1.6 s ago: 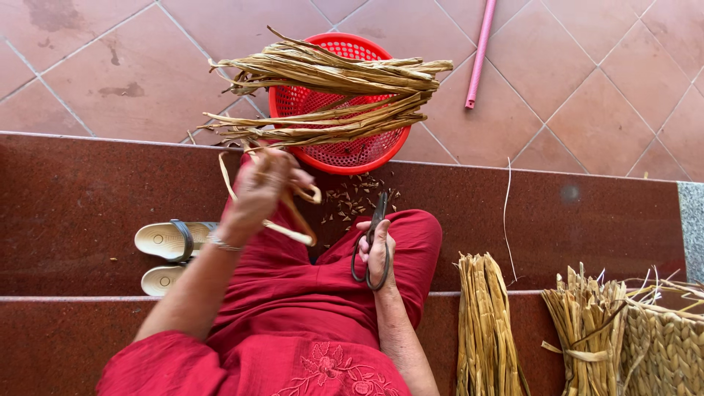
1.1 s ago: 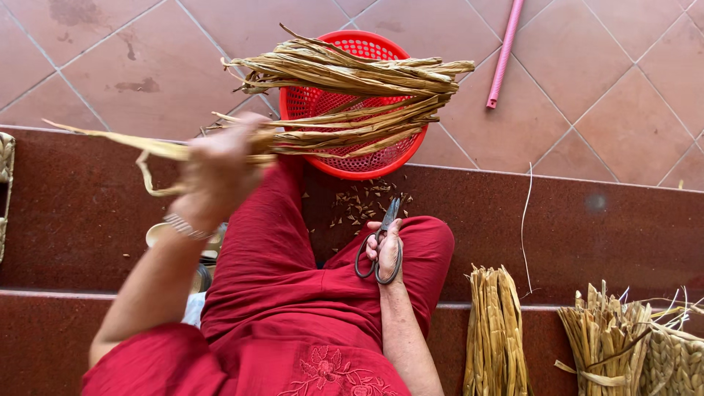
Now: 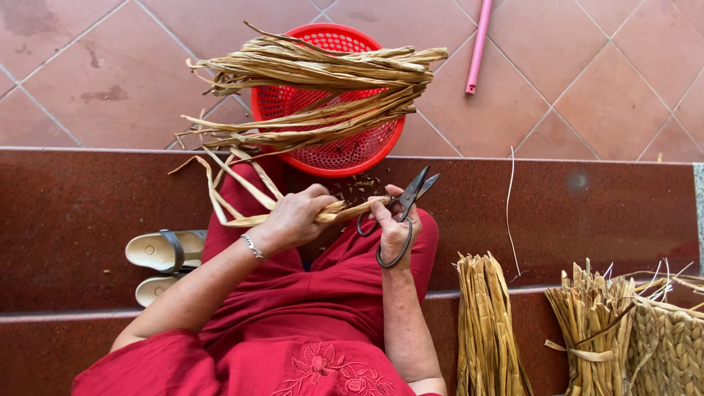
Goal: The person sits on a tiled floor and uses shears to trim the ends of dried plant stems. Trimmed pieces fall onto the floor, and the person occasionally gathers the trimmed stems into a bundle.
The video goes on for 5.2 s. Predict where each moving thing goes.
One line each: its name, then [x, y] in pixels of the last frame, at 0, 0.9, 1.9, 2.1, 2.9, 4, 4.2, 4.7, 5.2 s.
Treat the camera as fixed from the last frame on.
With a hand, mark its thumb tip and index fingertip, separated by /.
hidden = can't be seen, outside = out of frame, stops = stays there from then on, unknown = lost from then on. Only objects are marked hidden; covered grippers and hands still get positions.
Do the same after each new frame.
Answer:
black metal shears: [401, 206] [378, 227] [356, 235] [358, 236] [375, 228] [378, 213] [366, 200] [349, 209] [333, 238]
small handful of dried stems: [275, 211] [283, 215] [286, 214] [287, 215] [180, 193] [275, 165] [261, 207] [256, 247] [265, 233]
left hand: [335, 214]/[337, 205] [348, 210]/[356, 205] [348, 205]/[347, 210] [352, 209]/[352, 213] [159, 149]/[170, 147] [307, 165]/[307, 167] [290, 210]/[289, 211] [297, 265]/[297, 259] [316, 204]/[310, 201]
right hand: [376, 204]/[389, 188] [363, 227]/[362, 211] [350, 239]/[349, 228] [355, 238]/[349, 226] [383, 215]/[362, 219] [374, 199]/[364, 197] [362, 187]/[349, 185] [330, 206]/[331, 201] [311, 245]/[314, 228]

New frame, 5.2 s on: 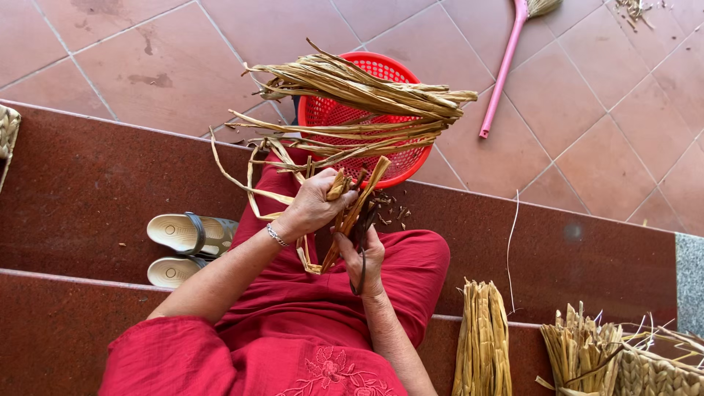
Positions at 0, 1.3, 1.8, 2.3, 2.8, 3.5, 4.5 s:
black metal shears: [362, 231] [373, 233] [378, 228] [399, 233] [400, 230] [406, 230] [370, 238]
small handful of dried stems: [303, 215] [308, 213] [309, 212] [313, 223] [313, 225] [310, 217] [309, 212]
left hand: [356, 195]/[351, 191] [361, 219]/[358, 216] [360, 219]/[359, 218] [367, 247]/[365, 232] [354, 253]/[372, 235] [367, 232]/[364, 228] [361, 211]/[362, 216]
right hand: [340, 234]/[345, 219] [371, 236]/[362, 226] [382, 234]/[361, 234] [379, 228]/[386, 215] [376, 231]/[387, 212] [378, 227]/[392, 214] [371, 237]/[359, 230]

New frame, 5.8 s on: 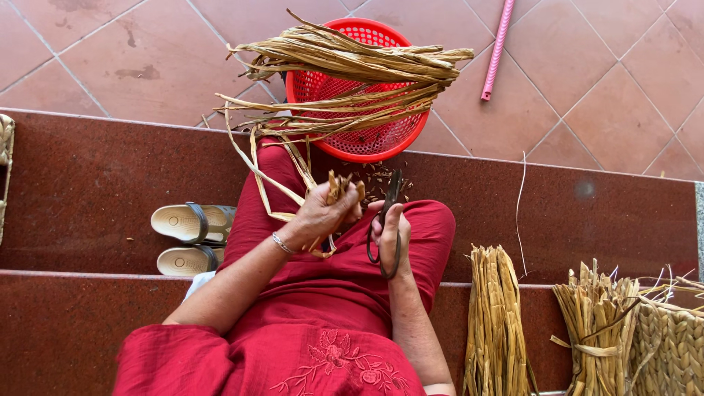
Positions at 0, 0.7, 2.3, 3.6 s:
black metal shears: [388, 211] [406, 204] [429, 217] [437, 211]
small handful of dried stems: [308, 198] [259, 128] [316, 124] [154, 218]
left hand: [355, 191]/[360, 202] [311, 92]/[303, 91] outside outside
right hand: [403, 208]/[371, 211] [387, 205]/[390, 186] [406, 220]/[406, 209] [427, 201]/[425, 194]

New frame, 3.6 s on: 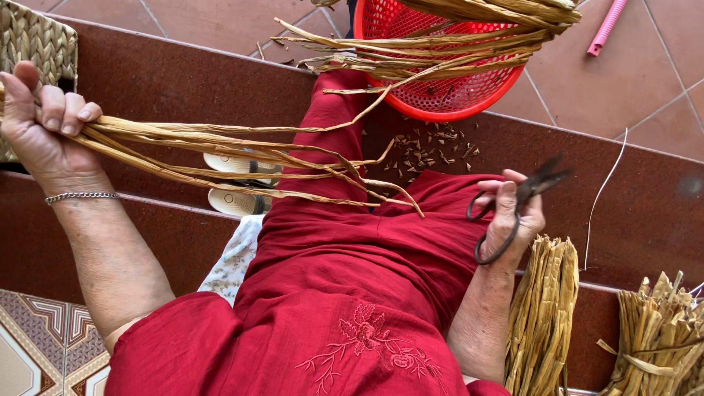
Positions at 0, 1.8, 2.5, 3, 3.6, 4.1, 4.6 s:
black metal shears: [517, 198] [466, 226] outside [524, 377] [530, 333] [509, 329] [460, 249]
small handful of dried stems: [209, 152] [267, 155] [551, 381] [536, 363] hidden hidden hidden
thick loose bunch of dried stems: [495, 9] [495, 9] [495, 9] [495, 9] [495, 9] [495, 9] outside
left hand: [3, 90]/[35, 93] [65, 73]/[98, 94] [544, 286]/[536, 286] [526, 262]/[515, 261] [515, 261]/[529, 234] [459, 152]/[477, 133] [388, 10]/outside
right hand: [508, 184]/[505, 174] [433, 227]/[448, 200] outside [514, 361]/[519, 349] [521, 319]/[524, 314] [500, 316]/[504, 309] [443, 248]/[450, 236]

